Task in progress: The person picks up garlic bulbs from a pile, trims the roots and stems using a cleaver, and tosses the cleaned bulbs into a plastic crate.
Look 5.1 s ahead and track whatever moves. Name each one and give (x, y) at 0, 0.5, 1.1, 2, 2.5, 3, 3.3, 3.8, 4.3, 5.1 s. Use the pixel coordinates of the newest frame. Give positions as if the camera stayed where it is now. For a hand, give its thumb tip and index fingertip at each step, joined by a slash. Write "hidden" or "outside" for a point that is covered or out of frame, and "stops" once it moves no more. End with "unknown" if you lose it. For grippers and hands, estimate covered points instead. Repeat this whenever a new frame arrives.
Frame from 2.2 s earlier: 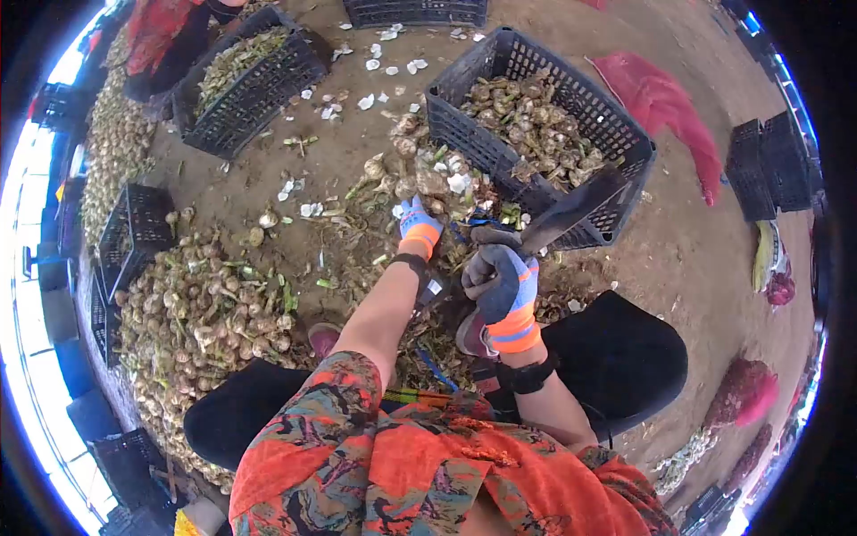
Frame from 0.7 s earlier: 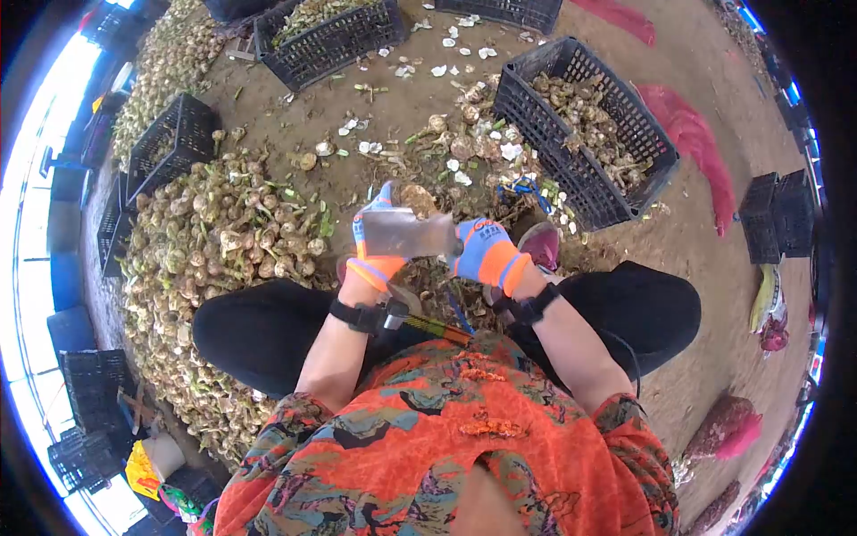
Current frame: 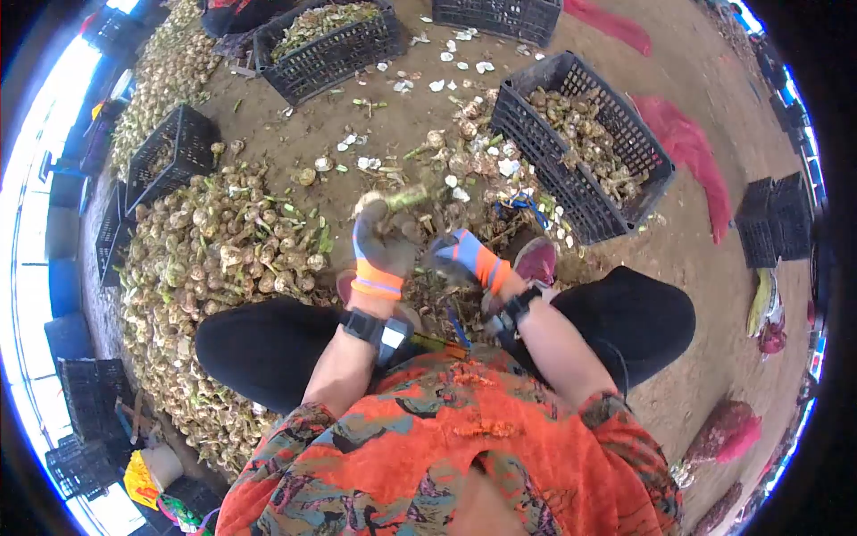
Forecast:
steel cleaver: (437, 214) (551, 168) (450, 170) (393, 224) (438, 203) (554, 180) (574, 160) (510, 155) (387, 248) (482, 187)
garlic bulb with stem: hidden hidden (415, 151) (413, 196) (366, 184) (206, 201) hidden hidden hidden hidden
garlic bulb with stem: hidden hidden hidden hidden hidden hidden hidden (427, 205) (406, 213) (385, 213)
left hand: (374, 205)/(378, 205) (420, 132)/(403, 124) (420, 156)/(416, 149) (397, 188)/(403, 205) (381, 186)/(385, 177) (260, 206)/(266, 185) (462, 174)/(462, 150) (435, 220)/(424, 191) (401, 224)/(388, 202) (388, 215)/(370, 193)
right hand: (437, 257)/(430, 254) (509, 199)/(497, 200) (470, 209)/(475, 204) (441, 259)/(453, 236) (441, 236)/(437, 236) (494, 225)/(493, 217) (507, 195)/(504, 185) (457, 204)/(453, 190) (443, 273)/(449, 251) (480, 231)/(487, 227)

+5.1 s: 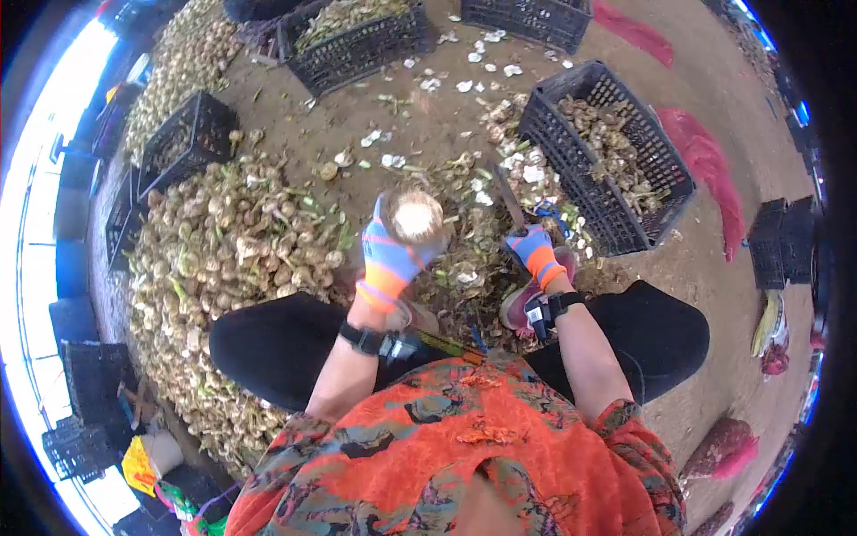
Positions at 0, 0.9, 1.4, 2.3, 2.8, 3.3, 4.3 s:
steel cleaver: (508, 193) (609, 194) (509, 175) (499, 197) (473, 219) (609, 193) (438, 231)
garlic bulb with stem: hidden (471, 154) (486, 174) (440, 213) (410, 197) hidden hidden
left hand: (420, 219)/(401, 194) (426, 158)/(414, 147) (504, 188)/(492, 166) (444, 209)/(442, 194) (423, 196)/(423, 196) (478, 156)/(474, 146) (430, 188)/(456, 192)
right hand: (503, 237)/(510, 234) (553, 210)/(544, 204) (521, 220)/(524, 216) (499, 241)/(503, 239) (457, 259)/(451, 254) (552, 204)/(544, 195) (487, 270)/(495, 251)

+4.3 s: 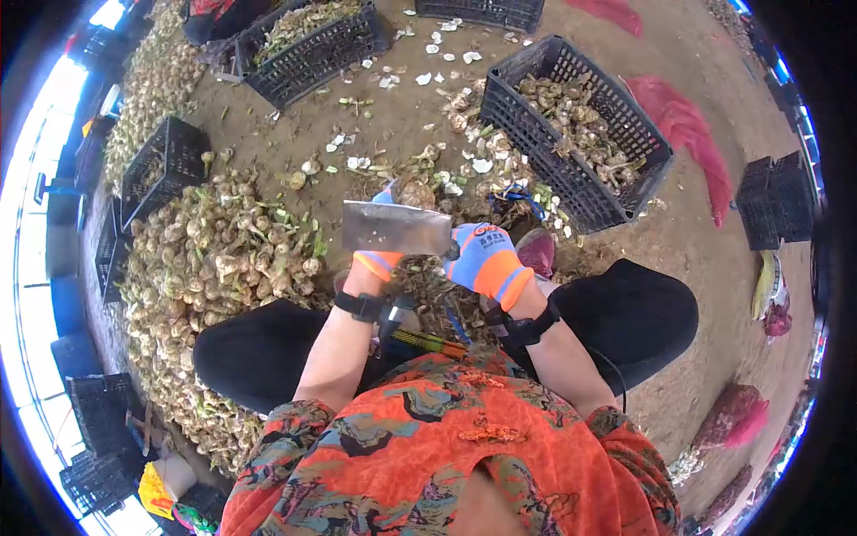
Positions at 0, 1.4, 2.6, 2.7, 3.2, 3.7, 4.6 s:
steel cleaver: (396, 229) (549, 160) (377, 233) (376, 237) (389, 248) (461, 178) (509, 154)
garlic bulb with stem: (458, 122) (458, 122) (394, 193) (394, 195) (397, 211) (349, 200) hidden
left hand: (385, 187)/(411, 188) (415, 134)/(403, 114) (364, 194)/(391, 190) (373, 199)/(394, 193) (404, 230)/(392, 201) (359, 200)/(364, 192) (463, 104)/(458, 78)
right hand: (450, 263)/(457, 242) (484, 202)/(481, 199) (437, 266)/(449, 240) (436, 270)/(449, 243) (437, 277)/(446, 253) (448, 241)/(447, 236) (475, 182)/(468, 174)

